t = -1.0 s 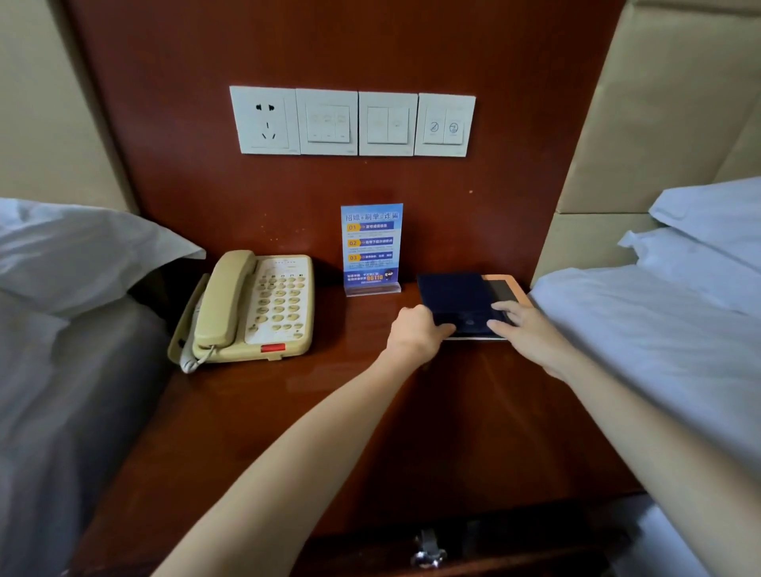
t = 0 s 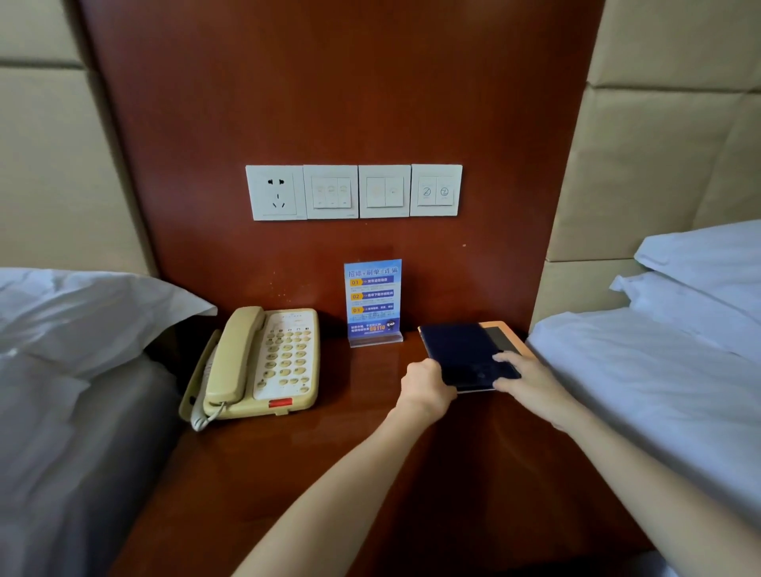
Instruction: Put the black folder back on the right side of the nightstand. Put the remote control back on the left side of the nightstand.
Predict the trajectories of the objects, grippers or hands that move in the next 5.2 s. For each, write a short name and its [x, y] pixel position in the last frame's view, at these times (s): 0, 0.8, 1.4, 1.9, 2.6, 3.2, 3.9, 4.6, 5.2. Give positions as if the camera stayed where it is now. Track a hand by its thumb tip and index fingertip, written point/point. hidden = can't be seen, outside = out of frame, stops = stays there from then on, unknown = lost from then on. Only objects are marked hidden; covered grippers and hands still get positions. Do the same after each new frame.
gray remote control: hidden outside outside outside outside [193, 436] [321, 457] [345, 455] [344, 440]
left hand: [451, 386]/[442, 376] [264, 402]/[282, 402] outside outside outside [84, 542]/[88, 478] [311, 540]/[281, 479] [323, 512]/[315, 472] [290, 517]/[292, 481]
right hand: [496, 383]/[491, 354] [404, 372]/[396, 368] [124, 450]/[104, 455] outside outside [226, 403]/[224, 403] [336, 410]/[347, 411] [343, 445]/[338, 419] [340, 492]/[333, 430]

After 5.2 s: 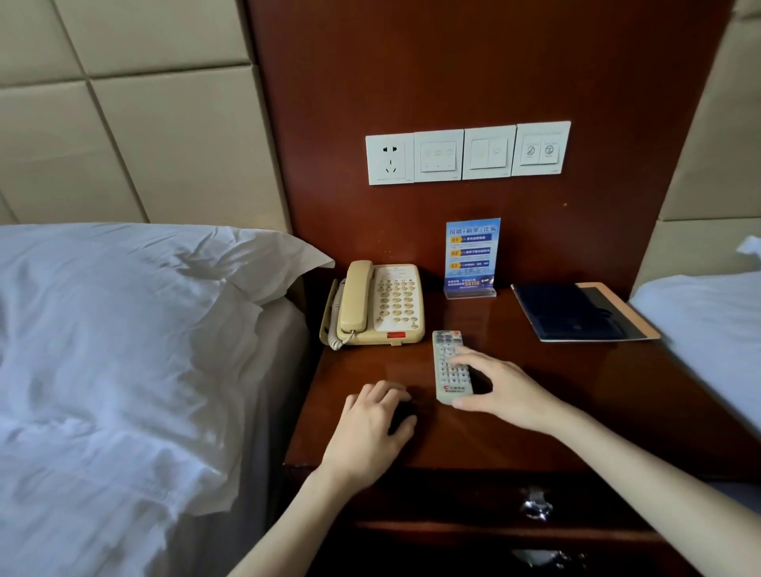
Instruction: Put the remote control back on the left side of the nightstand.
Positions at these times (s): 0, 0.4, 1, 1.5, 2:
gray remote control: [452, 366] [445, 343] [437, 321] stops
right hand: [452, 402]/[444, 357] [444, 370]/[441, 333] [441, 343]/[437, 311] [441, 338]/[436, 308] [453, 350]/[448, 315]

